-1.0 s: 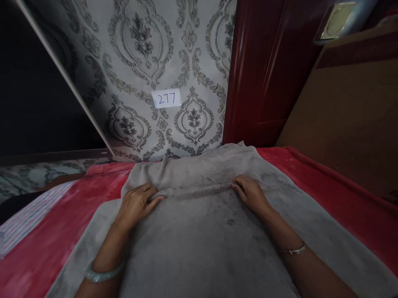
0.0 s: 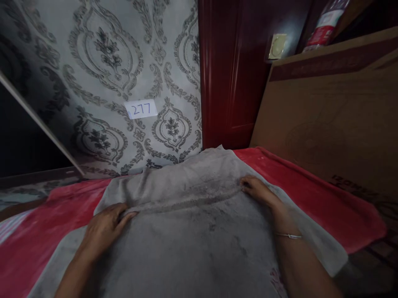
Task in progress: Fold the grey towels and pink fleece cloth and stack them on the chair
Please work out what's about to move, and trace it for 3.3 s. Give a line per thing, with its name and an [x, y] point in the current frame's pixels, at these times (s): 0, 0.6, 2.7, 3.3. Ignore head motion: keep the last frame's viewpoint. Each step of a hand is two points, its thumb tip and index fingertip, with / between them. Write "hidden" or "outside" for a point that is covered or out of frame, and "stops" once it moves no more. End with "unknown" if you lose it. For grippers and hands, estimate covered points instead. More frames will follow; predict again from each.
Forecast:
grey towel: [190, 228] [193, 226] [191, 253] [175, 263]
left hand: [134, 208]/[128, 215] [122, 234]/[119, 227] [58, 245]/[66, 241] outside
right hand: [245, 189]/[243, 187] [250, 185]/[251, 183] [267, 184]/[265, 184] [310, 130]/[304, 131]

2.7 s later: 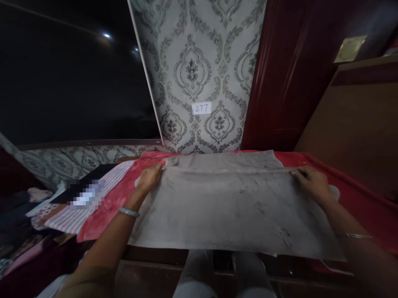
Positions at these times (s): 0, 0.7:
grey towel: [225, 195] [224, 177]
left hand: [162, 168]/[162, 169] [133, 122]/[127, 127]
right hand: [294, 170]/[294, 172] [334, 126]/[334, 129]

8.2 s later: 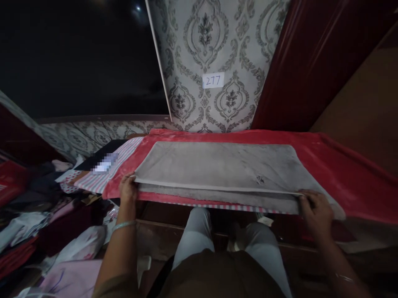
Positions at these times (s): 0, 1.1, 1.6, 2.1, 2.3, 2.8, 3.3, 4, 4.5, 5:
left hand: [135, 175]/[133, 173] [135, 176]/[133, 175] [138, 178]/[134, 174] [126, 181]/[126, 177] [125, 185]/[127, 183] [138, 177]/[134, 182] [135, 177]/[134, 184] [179, 156]/[176, 150] unknown
right hand: [300, 194]/[297, 194] [304, 208]/[297, 200] [237, 195]/[227, 192] [232, 199]/[226, 199] [231, 201]/[227, 200] [230, 198]/[226, 198] [230, 197]/[226, 197] [210, 192]/[206, 179] [208, 191]/[205, 177] [208, 188]/[206, 172]

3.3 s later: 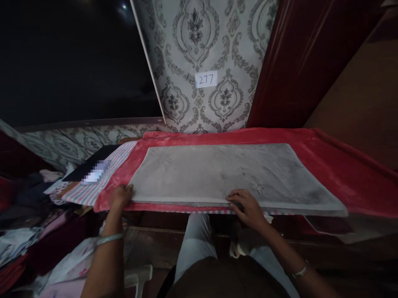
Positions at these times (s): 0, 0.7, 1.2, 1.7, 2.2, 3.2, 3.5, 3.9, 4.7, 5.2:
grey towel: [221, 173] [220, 175] hidden hidden [204, 168] stops
left hand: [129, 186]/[128, 193] [175, 161]/[171, 154] unknown
right hand: [231, 202]/[226, 201] [209, 197]/[204, 183] [208, 196]/[203, 182] [207, 193]/[204, 177] [208, 190]/[206, 175] [302, 175]/[303, 167] [312, 174]/[314, 178] [309, 171]/[311, 175] [293, 155]/[292, 155] [324, 183]/[323, 177]

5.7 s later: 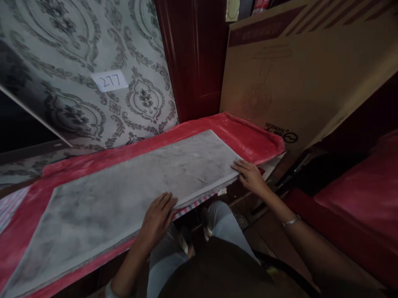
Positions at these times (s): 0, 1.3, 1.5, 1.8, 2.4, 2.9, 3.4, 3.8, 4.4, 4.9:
grey towel: [144, 189] [146, 186] [146, 188] [151, 186] [152, 190] stops
left hand: [174, 210]/[177, 199] [171, 206]/[177, 202] [173, 209]/[179, 204] [174, 213]/[179, 206] [122, 242]/[131, 227] [83, 269]/[97, 243] outside/[60, 264] [38, 278]/[56, 252] [85, 237]/[67, 232] [116, 187]/[111, 179]
right hand: [239, 175]/[230, 167] [245, 170]/[235, 166] [246, 172]/[236, 167] [242, 177]/[233, 168] [174, 215]/[167, 212] [178, 216]/[169, 217] [167, 223]/[158, 225] [149, 216]/[142, 212] [141, 236]/[128, 227] [172, 166]/[169, 156]

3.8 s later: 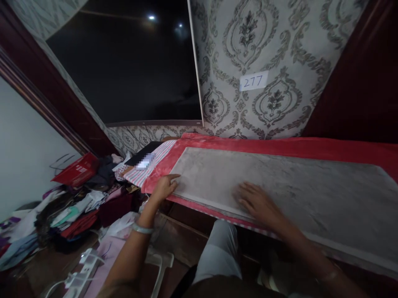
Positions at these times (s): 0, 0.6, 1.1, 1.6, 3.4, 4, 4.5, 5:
left hand: [176, 183]/[182, 177] [193, 180]/[186, 170] [219, 161]/[217, 153] [236, 160]/[231, 154] [211, 172]/[208, 163] [180, 181]/[176, 172] [238, 210]/[242, 198] [229, 207]/[235, 207]
right hand: [239, 201]/[233, 193] [226, 209]/[219, 194] [279, 173]/[278, 161] [290, 170]/[291, 163] [325, 177]/[326, 168] [372, 218]/[387, 208] [285, 225]/[275, 210] [280, 224]/[268, 218]

